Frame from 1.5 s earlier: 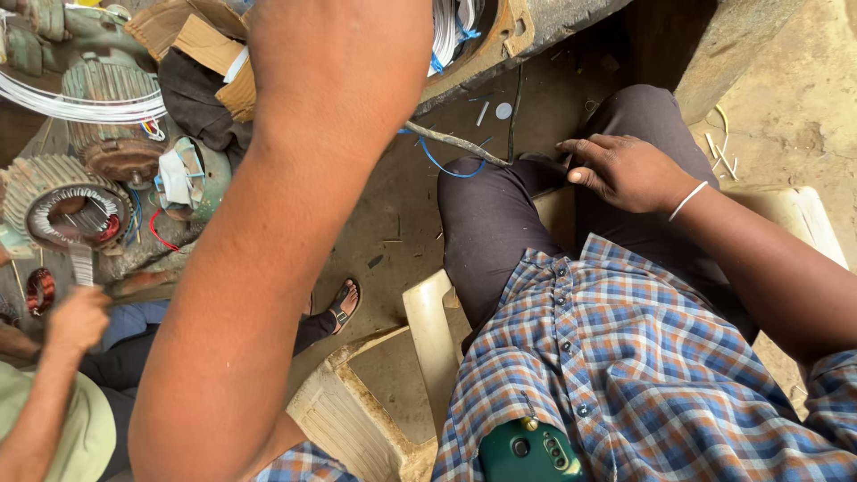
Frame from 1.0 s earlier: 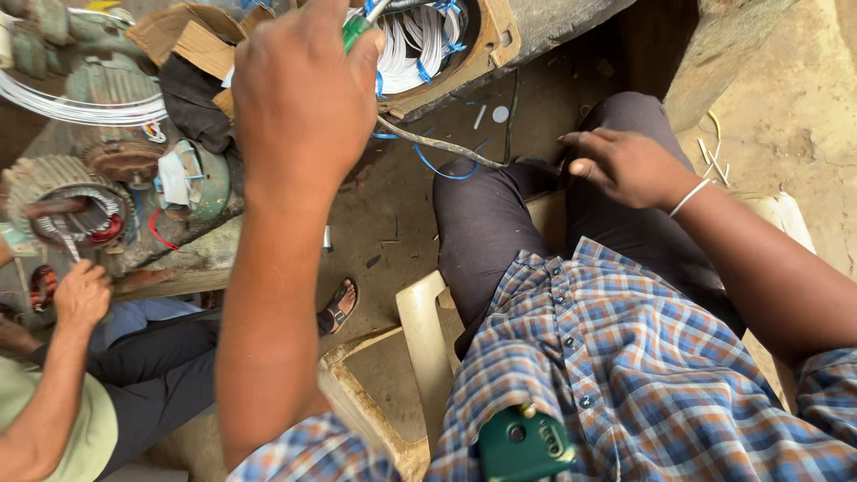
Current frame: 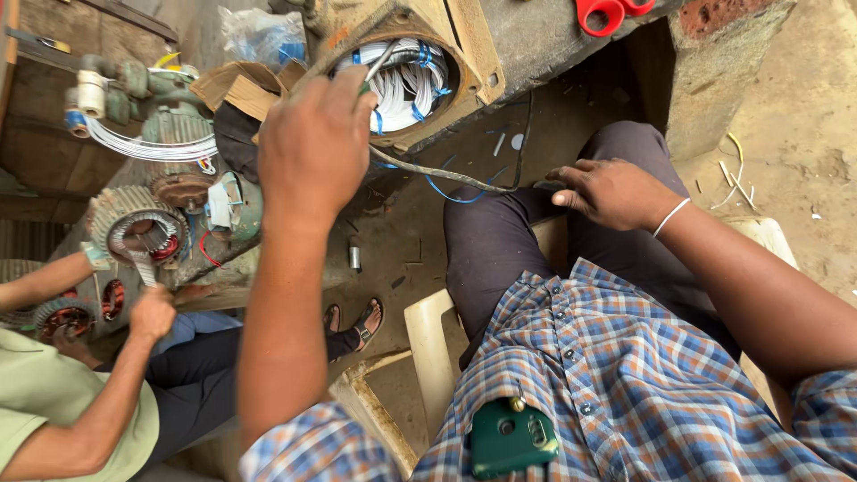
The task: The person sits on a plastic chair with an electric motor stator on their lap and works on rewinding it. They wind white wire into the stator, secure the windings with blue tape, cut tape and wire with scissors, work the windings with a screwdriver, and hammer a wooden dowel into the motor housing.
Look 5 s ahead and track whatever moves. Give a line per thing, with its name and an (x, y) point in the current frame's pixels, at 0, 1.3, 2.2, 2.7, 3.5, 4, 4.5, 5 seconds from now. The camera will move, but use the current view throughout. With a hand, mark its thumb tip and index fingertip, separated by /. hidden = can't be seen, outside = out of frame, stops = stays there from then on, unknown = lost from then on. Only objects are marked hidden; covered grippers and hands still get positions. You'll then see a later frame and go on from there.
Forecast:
green-handled screwdriver: (375, 70) hidden (475, 104) (469, 118) (456, 118) (447, 118) (472, 105) (497, 83)
left hand: (369, 97)/(356, 70) (396, 134)/(382, 84) (508, 128)/(509, 123) (489, 154)/(466, 138) (458, 81)/(433, 66) (453, 88)/(431, 68) stops
right hand: (556, 200)/(553, 175) (560, 211)/(561, 185) (549, 204)/(555, 180) (526, 137)/(485, 147) (447, 143)/(442, 131) (443, 130)/(438, 126) (462, 162)/(466, 144) (479, 89)/(488, 76)

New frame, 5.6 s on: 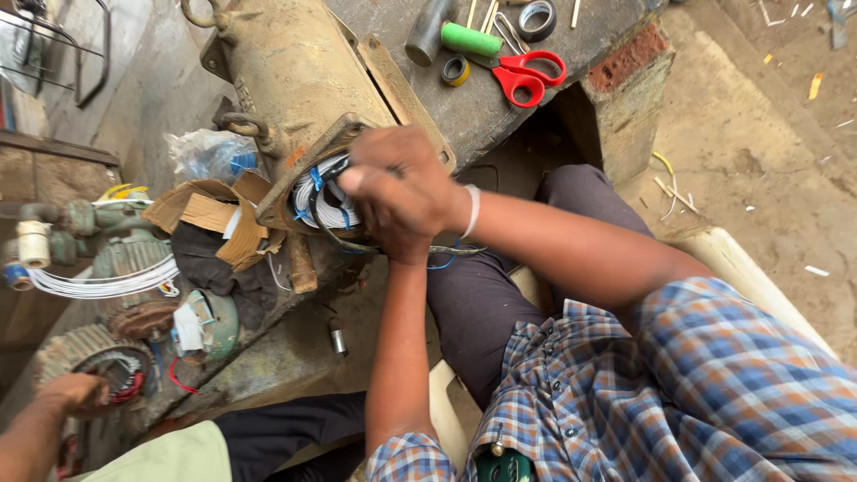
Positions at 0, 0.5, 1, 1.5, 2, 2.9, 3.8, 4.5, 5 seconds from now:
green-handled screwdriver: hidden hidden hidden hidden hidden (451, 211) (418, 229) (420, 213) (404, 225)
left hand: (389, 176)/(387, 165) (400, 183)/(382, 168) (385, 192)/(374, 183) (400, 177)/(380, 164) (405, 178)/(381, 161) (473, 300)/(465, 283) (458, 298)/(455, 284) (439, 295)/(432, 283) (423, 289)/(411, 281)
right hand: (359, 171)/(390, 171) (309, 178)/(331, 175) (290, 201)/(294, 200) (384, 166)/(415, 162) (405, 145)/(421, 153) (459, 220)/(452, 213) (427, 218)/(418, 235) (432, 206)/(430, 217) (415, 228)/(406, 232)

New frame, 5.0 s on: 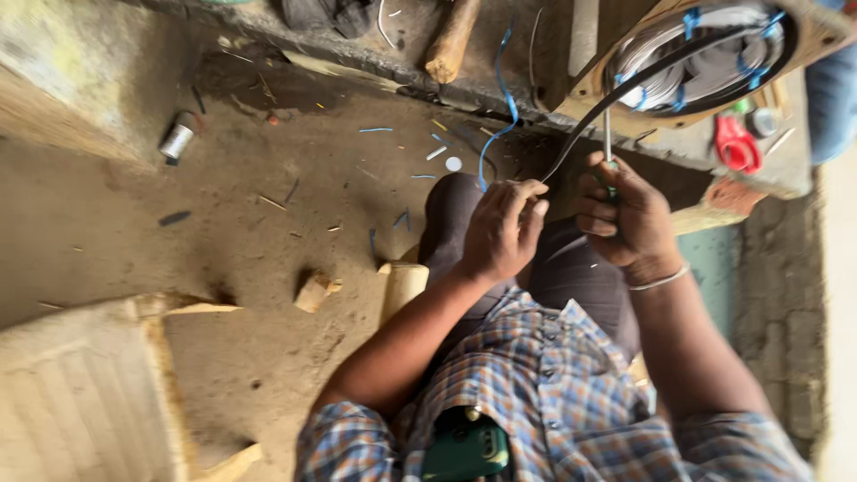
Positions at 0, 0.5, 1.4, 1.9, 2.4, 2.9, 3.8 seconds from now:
green-handled screwdriver: (608, 147) (654, 119) (571, 211) (534, 141) (566, 79) (578, 54) (561, 36)
left hand: (542, 206)/(541, 189) (538, 210)/(543, 192) (571, 265)/(566, 229) (524, 181)/(515, 149) (575, 96)/(563, 68) (574, 84)/(573, 52) (577, 36)/outside
right hand: (611, 159)/(601, 154) (645, 127)/(634, 132) (541, 281)/(584, 216) (580, 308)/(574, 271) (573, 306)/(564, 282) (567, 304)/(559, 283) (566, 310)/(555, 288)

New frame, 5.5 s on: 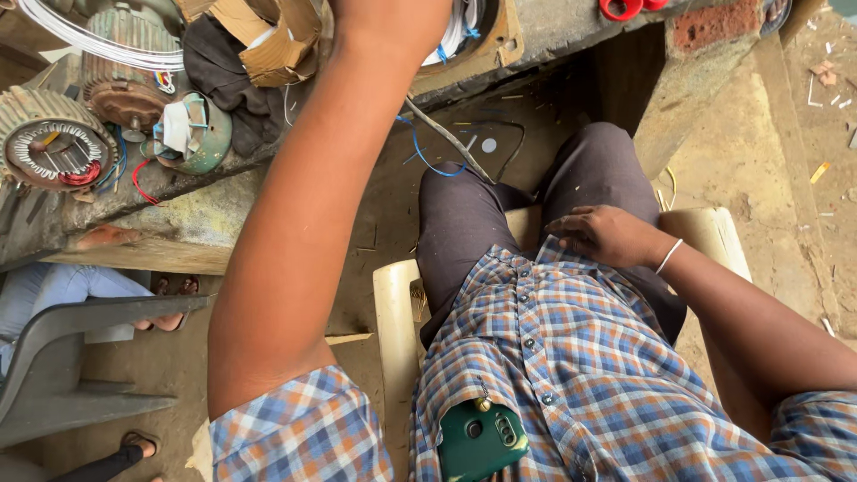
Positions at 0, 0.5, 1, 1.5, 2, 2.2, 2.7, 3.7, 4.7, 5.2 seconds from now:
green-handled screwdriver: hidden hidden hidden (332, 36) (360, 76) (379, 76) (408, 108) (338, 29) stops
wooden dowel with green end: (313, 82) (313, 82) (313, 82) (313, 82) (313, 82) (313, 82) (313, 82) (318, 47) (407, 166) (439, 139)
right hand: (561, 244)/(548, 228) (562, 245)/(549, 226) (562, 243)/(548, 225) (566, 243)/(552, 224) (566, 241)/(554, 222) (564, 239)/(551, 221) (565, 234)/(555, 218) (570, 234)/(566, 220) unknown

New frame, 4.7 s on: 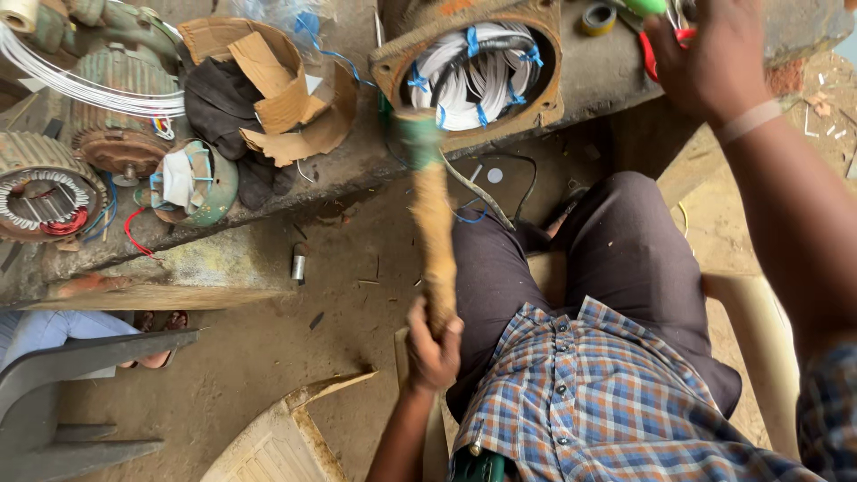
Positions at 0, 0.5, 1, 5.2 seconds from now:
wooden dowel with green end: (433, 221) (489, 208) (513, 203) (555, 173)
green-handled hammer: (645, 5) (578, 20) (478, 41) (280, 159)
left hand: (454, 319)/(425, 292) (497, 299)/(484, 253) (528, 261)/(519, 209) (615, 252)/(605, 233)

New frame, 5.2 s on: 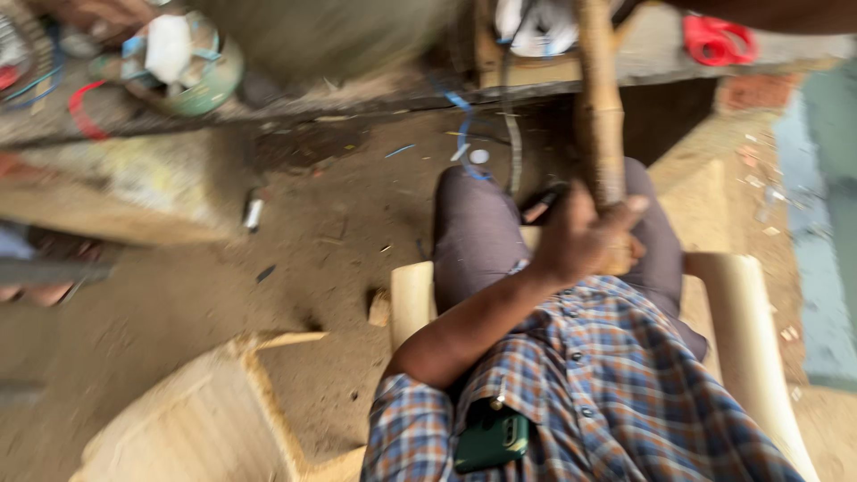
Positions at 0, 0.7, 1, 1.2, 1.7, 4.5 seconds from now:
wooden dowel with green end: (601, 120) (615, 132) (600, 138) (569, 128) (523, 147) (523, 165)
green-handled hammer: (341, 33) (567, 34) (587, 59) (650, 135) (691, 151) hidden
left hand: (641, 204)/(622, 194) (654, 203)/(624, 178) (638, 208)/(609, 167) (608, 220)/(585, 187) (542, 230)/(528, 198) (539, 234)/(529, 202)
right hand: (644, 11)/outside (506, 195)/(504, 189) (563, 183)/(563, 176) (636, 176)/(636, 169) (647, 177)/(669, 163) (649, 59)/(654, 52)

